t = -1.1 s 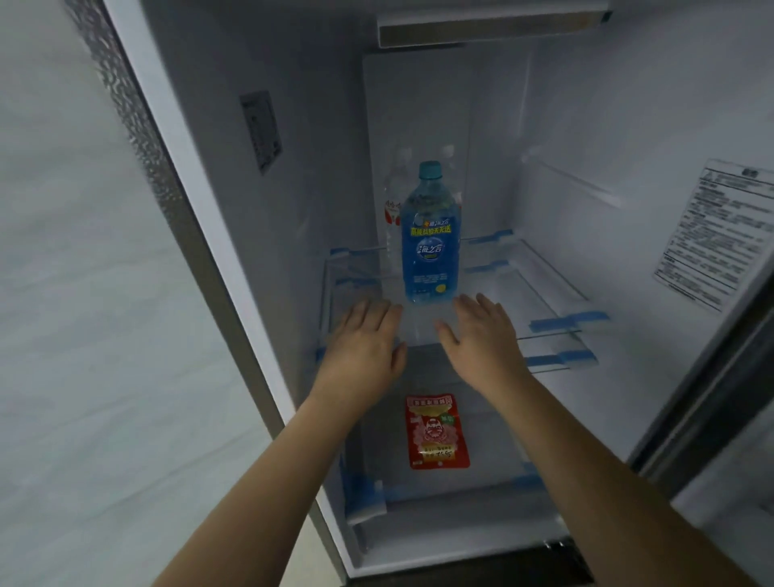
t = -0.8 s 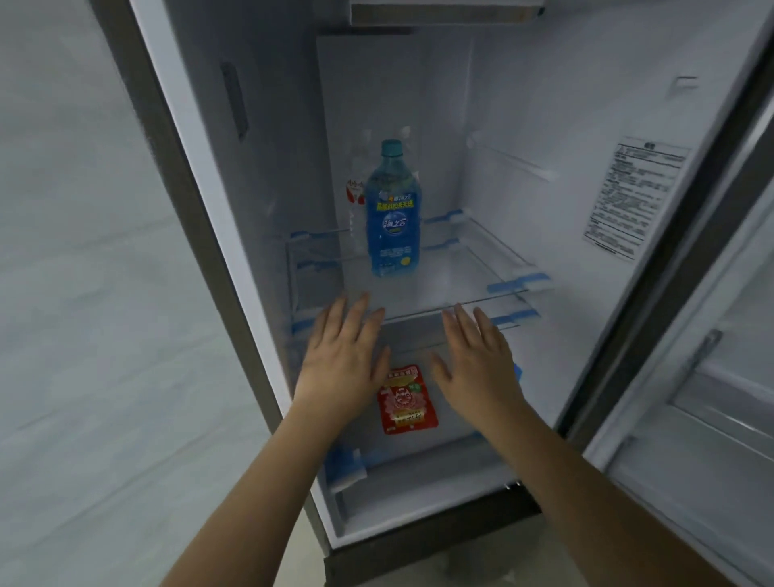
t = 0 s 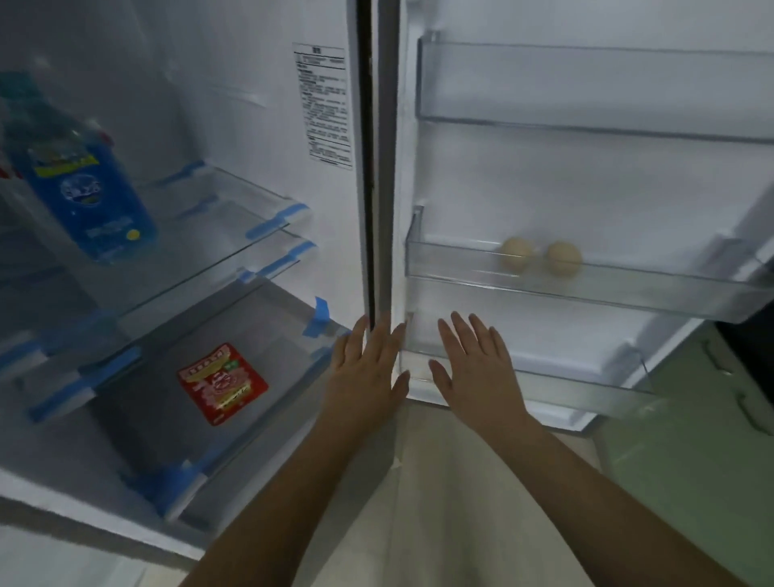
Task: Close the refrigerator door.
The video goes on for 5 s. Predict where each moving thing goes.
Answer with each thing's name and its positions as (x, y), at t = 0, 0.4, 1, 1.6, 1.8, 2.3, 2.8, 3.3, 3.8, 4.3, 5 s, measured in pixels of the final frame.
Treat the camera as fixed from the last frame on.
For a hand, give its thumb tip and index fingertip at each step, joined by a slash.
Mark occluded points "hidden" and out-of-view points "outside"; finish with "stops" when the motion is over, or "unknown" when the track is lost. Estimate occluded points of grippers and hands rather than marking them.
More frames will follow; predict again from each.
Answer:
grey refrigerator door with clear shelves: (580, 212) (580, 212) (580, 212) (580, 212) (560, 235) (556, 267) (579, 308) (636, 391) (645, 492) (430, 548) (160, 525)
left hand: (409, 372)/(395, 328) (492, 401)/(487, 354) (566, 420)/(562, 367) (546, 429)/(553, 377) (537, 441)/(545, 391) (500, 474)/(523, 419) (530, 512)/(527, 465) (585, 586)/(568, 546) outside outside outside
right hand: (432, 358)/(445, 333) (546, 378)/(551, 363) (608, 419)/(616, 379) (614, 447)/(617, 394) (619, 477)/(617, 417) (603, 506)/(611, 444) outside/(598, 535) outside/(699, 547) outside/(600, 583) outside outside

